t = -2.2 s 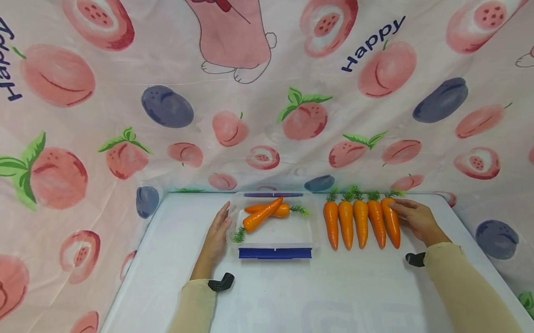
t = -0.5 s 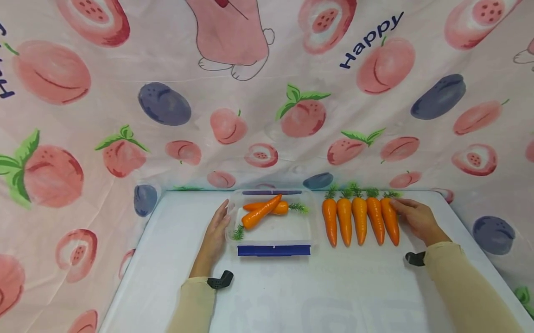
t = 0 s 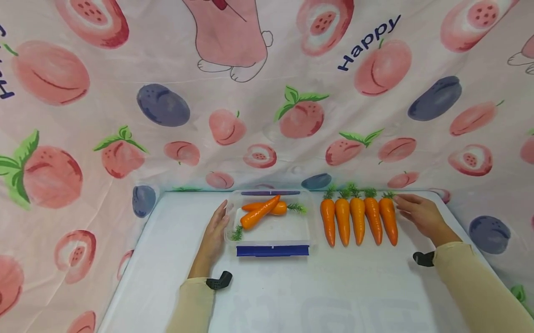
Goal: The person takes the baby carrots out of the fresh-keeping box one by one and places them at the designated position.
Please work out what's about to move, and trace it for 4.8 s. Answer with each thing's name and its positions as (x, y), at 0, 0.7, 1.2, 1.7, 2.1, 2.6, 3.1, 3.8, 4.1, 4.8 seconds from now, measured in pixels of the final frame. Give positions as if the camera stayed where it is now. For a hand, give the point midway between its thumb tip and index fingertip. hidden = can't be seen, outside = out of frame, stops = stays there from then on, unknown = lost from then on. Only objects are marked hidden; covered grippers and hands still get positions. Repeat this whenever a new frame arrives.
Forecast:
right hand: (396, 196) (369, 191) (347, 190) (322, 192) (302, 195) (279, 200) (262, 208) (251, 212) (252, 217) (254, 222)

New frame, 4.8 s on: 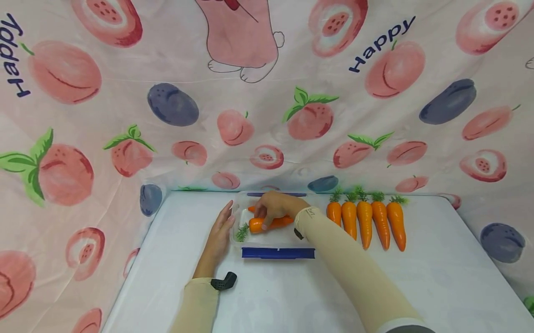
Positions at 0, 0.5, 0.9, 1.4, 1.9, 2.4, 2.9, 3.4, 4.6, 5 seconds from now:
orange toy carrot with green leaves: (269, 223) (269, 225) (269, 227) (271, 226) (273, 221) (283, 208) (297, 200) (323, 195) (364, 227) (373, 236)
right hand: (260, 224) (259, 225) (259, 226) (260, 223) (263, 216) (276, 199) (293, 186) (321, 182) (365, 211) (376, 220)

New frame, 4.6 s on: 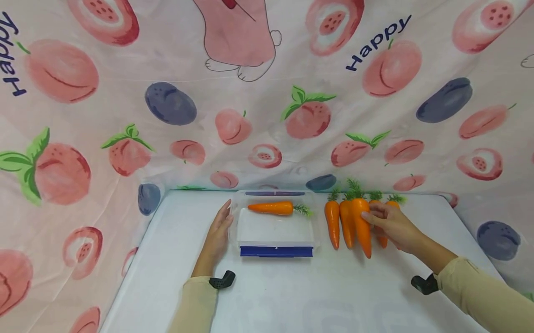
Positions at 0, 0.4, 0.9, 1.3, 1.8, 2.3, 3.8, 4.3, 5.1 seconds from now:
orange toy carrot with green leaves: (362, 226) (370, 234) (377, 240) (377, 245) (378, 247) (375, 251) (375, 241) stops
right hand: (363, 209) (373, 218) (381, 225) (381, 232) (380, 234) (379, 238) (367, 217) (345, 207) (300, 192)

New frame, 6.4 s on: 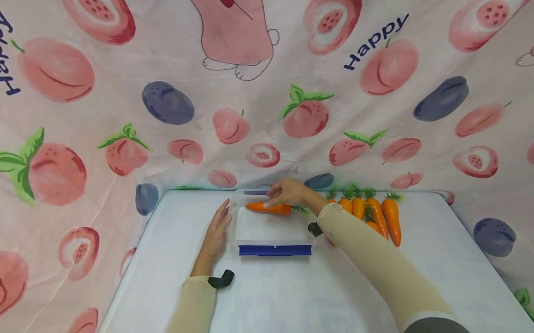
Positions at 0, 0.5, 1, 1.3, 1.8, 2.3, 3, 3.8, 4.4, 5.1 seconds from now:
orange toy carrot with green leaves: (272, 208) (271, 212) (270, 215) (270, 215) (271, 213) (273, 205) (294, 198) (334, 202) (370, 215) (402, 236)
right hand: (267, 201) (266, 207) (269, 213) (273, 216) (275, 214) (277, 207) (298, 200) (343, 204) (379, 208) (405, 216)

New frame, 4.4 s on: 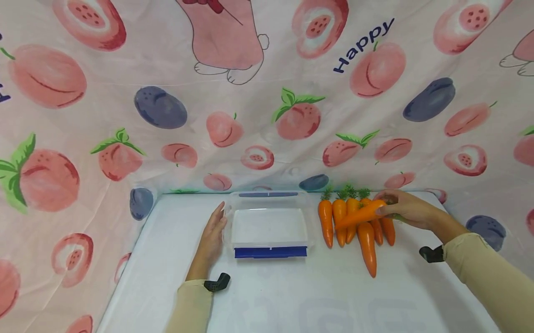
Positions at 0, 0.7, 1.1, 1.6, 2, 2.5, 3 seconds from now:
orange toy carrot with green leaves: (364, 215) (396, 235) (397, 244) (390, 247) stops
right hand: (373, 207) (398, 215) (400, 219) (392, 219) (388, 220) (386, 218) (384, 218)

